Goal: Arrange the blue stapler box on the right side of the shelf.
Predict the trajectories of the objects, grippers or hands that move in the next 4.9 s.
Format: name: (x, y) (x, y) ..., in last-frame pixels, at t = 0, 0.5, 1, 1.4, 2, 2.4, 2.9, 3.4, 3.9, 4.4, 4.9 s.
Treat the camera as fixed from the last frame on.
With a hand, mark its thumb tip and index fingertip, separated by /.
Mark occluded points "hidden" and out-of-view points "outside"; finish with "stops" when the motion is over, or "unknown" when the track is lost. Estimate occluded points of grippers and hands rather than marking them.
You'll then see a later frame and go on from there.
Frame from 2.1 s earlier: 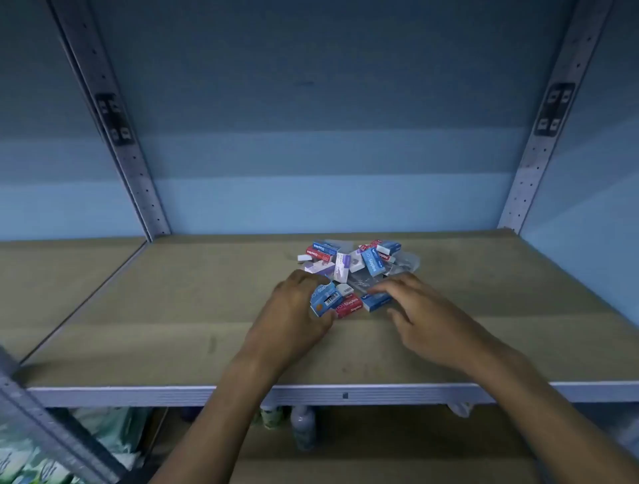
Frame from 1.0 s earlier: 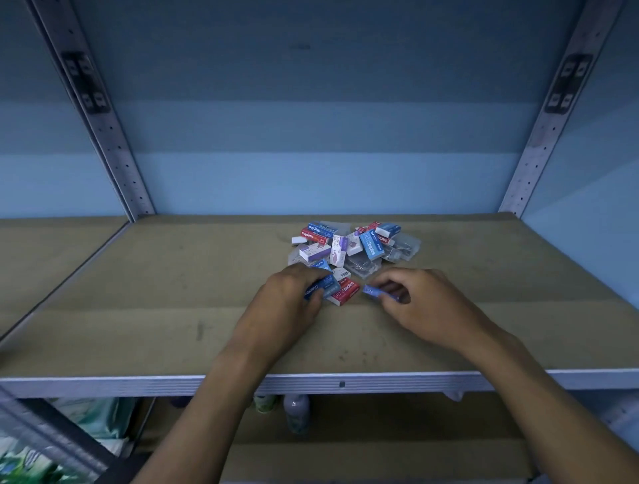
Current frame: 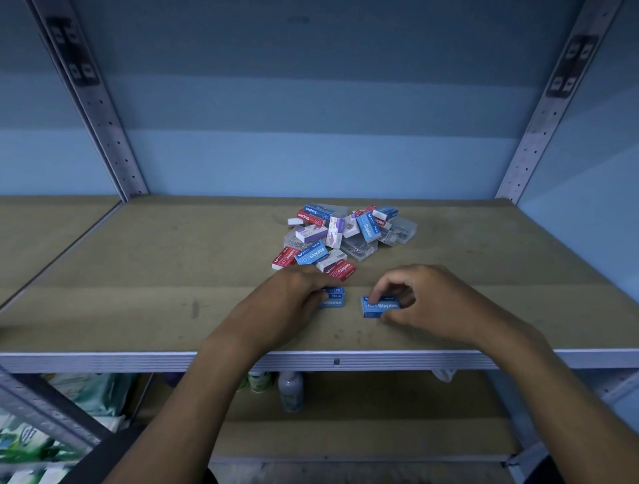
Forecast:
blue staples box: (329, 297) (327, 298) (326, 297) (358, 296) (481, 312) (503, 318) (511, 325) stops
blue staples box: (379, 306) (387, 305) (386, 306) (414, 303) (546, 310) (561, 318) (563, 325) (557, 324) stops
red staples box: (286, 257) (286, 257) (286, 257) (286, 257) (286, 257) (286, 257) (286, 257) (286, 257) (286, 257) (286, 261) (290, 273)
red staples box: (340, 270) (340, 270) (340, 270) (340, 270) (340, 270) (340, 270) (340, 270) (340, 270) (340, 270) (335, 274) (342, 287)
left hand: (324, 291)/(344, 276) (333, 301)/(345, 277) (334, 303)/(343, 282) (362, 299)/(371, 287) (487, 316)/(497, 302) (513, 323)/(521, 308) (518, 329)/(528, 311) (482, 318)/(480, 294) (354, 294)/(356, 276) (291, 284)/(282, 254) (298, 287)/(288, 272)
right hand: (382, 316)/(372, 302) (389, 316)/(365, 287) (382, 304)/(369, 291) (410, 300)/(397, 289) (534, 309)/(519, 296) (554, 315)/(537, 303) (554, 322)/(535, 309) (511, 286)/(494, 281) (396, 271)/(379, 266) (343, 280)/(327, 261) (344, 289)/(335, 280)

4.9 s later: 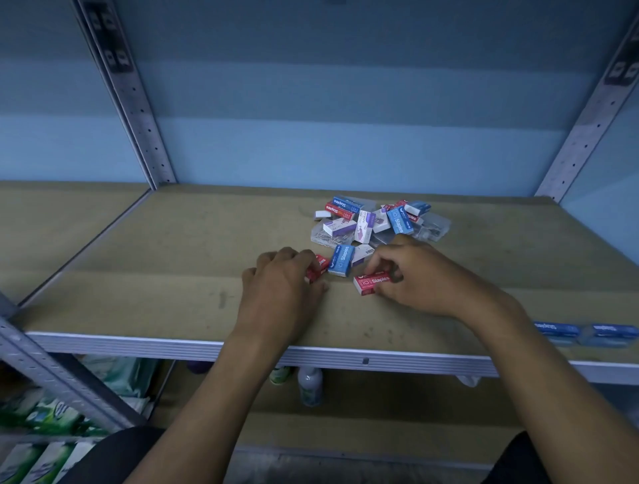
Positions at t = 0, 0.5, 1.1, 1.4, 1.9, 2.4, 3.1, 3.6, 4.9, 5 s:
red staples box: (318, 266) (322, 287) (321, 292) (331, 294) (394, 302) (436, 317) (436, 324) stops
red staples box: (371, 283) (383, 289) (382, 290) (383, 290) (444, 302) (475, 320) (478, 328) stops
blue staples box: (399, 221) (399, 221) (399, 221) (399, 221) (399, 221) (399, 221) (399, 221) (399, 221) (402, 235) (401, 237)
left hand: (326, 281)/(316, 266) (324, 301)/(329, 272) (325, 297)/(331, 275) (337, 294)/(346, 283) (400, 304)/(406, 291) (441, 319)/(451, 305) (448, 322)/(446, 298) (377, 289)/(375, 256) (339, 269)/(358, 240) (335, 267)/(362, 245)
right hand: (374, 286)/(365, 276) (379, 301)/(367, 281) (372, 289)/(362, 278) (384, 284)/(365, 278) (453, 298)/(433, 290) (486, 316)/(469, 308) (479, 304)/(465, 297) (430, 270)/(423, 224) (413, 241)/(397, 217) (413, 242)/(397, 218)

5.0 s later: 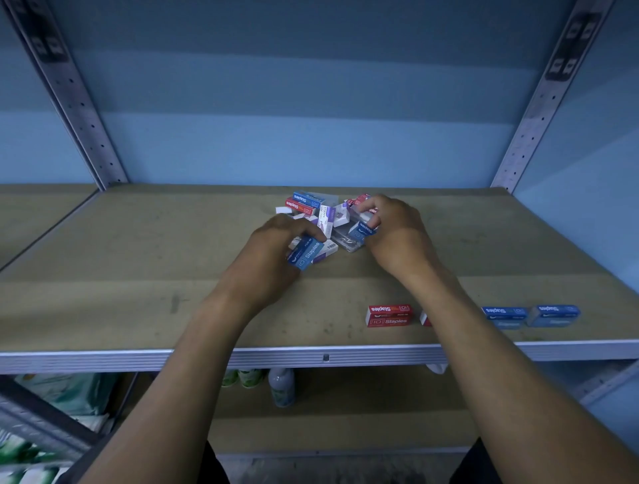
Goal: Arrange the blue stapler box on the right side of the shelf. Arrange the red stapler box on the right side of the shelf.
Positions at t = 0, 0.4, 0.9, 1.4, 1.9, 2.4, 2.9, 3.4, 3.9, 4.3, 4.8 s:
blue staples box: (305, 252) (306, 254) (317, 274) (320, 277) (334, 275) (408, 275) (474, 284) (493, 291) (486, 295) stops
blue staples box: (361, 231) (363, 243) (364, 273) (365, 274) (373, 270) (448, 270) (522, 277) (532, 291) stops
left hand: (295, 264)/(321, 240) (289, 260)/(325, 231) (302, 274)/(334, 248) (328, 273)/(333, 250) (335, 269)/(343, 261) (411, 270)/(414, 260) (483, 278)/(483, 268) (501, 286)/(503, 278) (502, 278)/(495, 274) (442, 261)/(440, 255) (343, 257)/(344, 253)
right hand: (373, 235)/(357, 212) (374, 240)/(351, 226) (370, 269)/(350, 246) (364, 261)/(352, 250) (375, 265)/(359, 256) (451, 266)/(435, 257) (524, 273)/(507, 262) (539, 284)/(517, 276) (535, 263)/(515, 261) (488, 245)/(469, 245) (390, 241)/(376, 239)

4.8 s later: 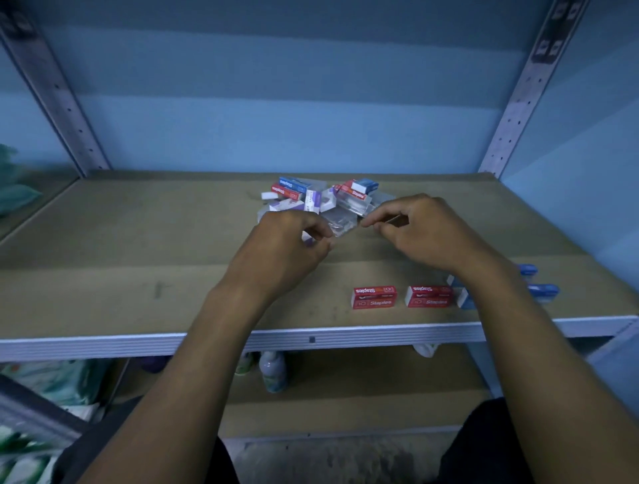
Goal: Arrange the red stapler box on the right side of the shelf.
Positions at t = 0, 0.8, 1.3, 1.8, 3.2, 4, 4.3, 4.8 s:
purple and white staples box: (286, 206) (284, 210) (286, 210) (267, 222) (277, 253) (274, 262) (272, 280) (261, 294)
purple and white staples box: (308, 236) (303, 237) (307, 243) (319, 258) (315, 253) (311, 260) (309, 280) (310, 293)
left hand: (329, 240)/(330, 236) (285, 223)/(281, 203) (288, 221)/(280, 212) (261, 244)/(274, 216) (279, 254)/(281, 244) (276, 264)/(281, 253) (274, 281)/(279, 270) (261, 297)/(269, 286)
right hand: (376, 223)/(363, 223) (321, 244)/(298, 230) (319, 248)/(301, 245) (335, 257)/(310, 249) (318, 253)/(304, 244) (312, 260)/(299, 253) (307, 278)/(296, 272) (308, 296)/(296, 287)

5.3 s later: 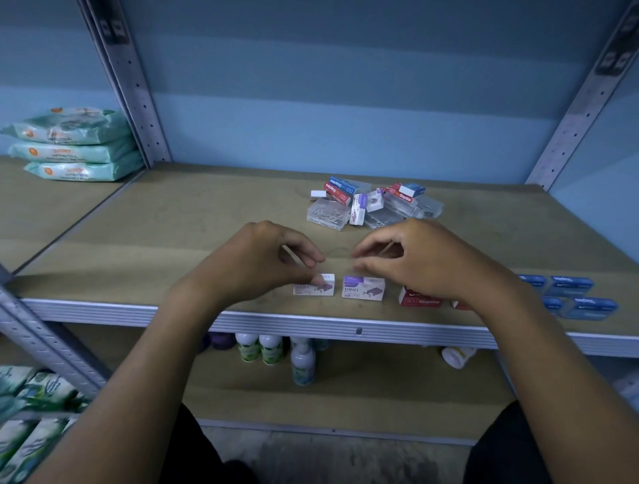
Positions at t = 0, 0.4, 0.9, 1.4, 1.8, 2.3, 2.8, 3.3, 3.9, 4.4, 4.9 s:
clear plastic paper clip box: (329, 214) (329, 214) (337, 211) (337, 215) (331, 216) (331, 238) (328, 239) (312, 235) (214, 245) (175, 263) (176, 270)
clear plastic paper clip box: (382, 219) (382, 219) (383, 218) (383, 221) (379, 229) (380, 234) (382, 239) (374, 238) (286, 246) (242, 265) (244, 274)
left hand: (323, 282)/(322, 263) (330, 233)/(330, 220) (357, 229)/(351, 208) (351, 230)/(344, 212) (345, 224)/(342, 216) (343, 213)/(332, 225) (352, 217)/(334, 222) (319, 235)/(325, 216) (223, 245)/(231, 223) (183, 259)/(195, 236) (186, 270)/(197, 241)
right hand: (354, 265)/(354, 258) (381, 241)/(372, 210) (381, 235)/(376, 209) (379, 236)/(378, 224) (378, 233)/(384, 226) (394, 220)/(386, 226) (387, 217)/(383, 225) (376, 232)/(375, 224) (293, 237)/(292, 227) (248, 254)/(248, 245) (244, 267)/(248, 256)

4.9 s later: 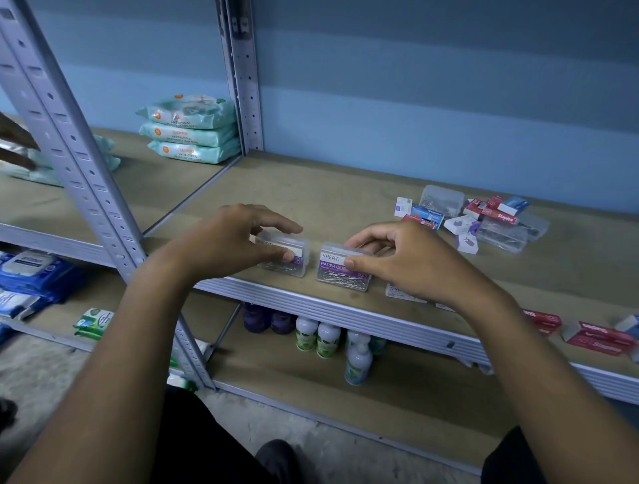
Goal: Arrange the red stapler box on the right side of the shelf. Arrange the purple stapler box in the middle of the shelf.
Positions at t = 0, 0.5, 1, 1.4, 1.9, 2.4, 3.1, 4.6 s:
purple and white staples box: (459, 225) (459, 225) (459, 225) (464, 222) (464, 223) (466, 234) (451, 249) (436, 259)
purple and white staples box: (468, 240) (468, 240) (468, 240) (473, 237) (476, 237) (481, 253) (491, 265) (482, 269)
left hand: (292, 254)/(303, 229) (358, 222)/(357, 208) (462, 232)/(450, 218) (467, 229)/(457, 214) (464, 227)/(461, 216) (469, 234)/(463, 232) (452, 247)/(450, 219) (448, 250)/(432, 247)
right hand: (345, 261)/(347, 250) (402, 245)/(399, 240) (497, 252)/(492, 247) (467, 243)/(479, 236) (472, 240)/(477, 232) (488, 261)/(478, 246) (497, 266)/(484, 252) (483, 268)/(475, 258)

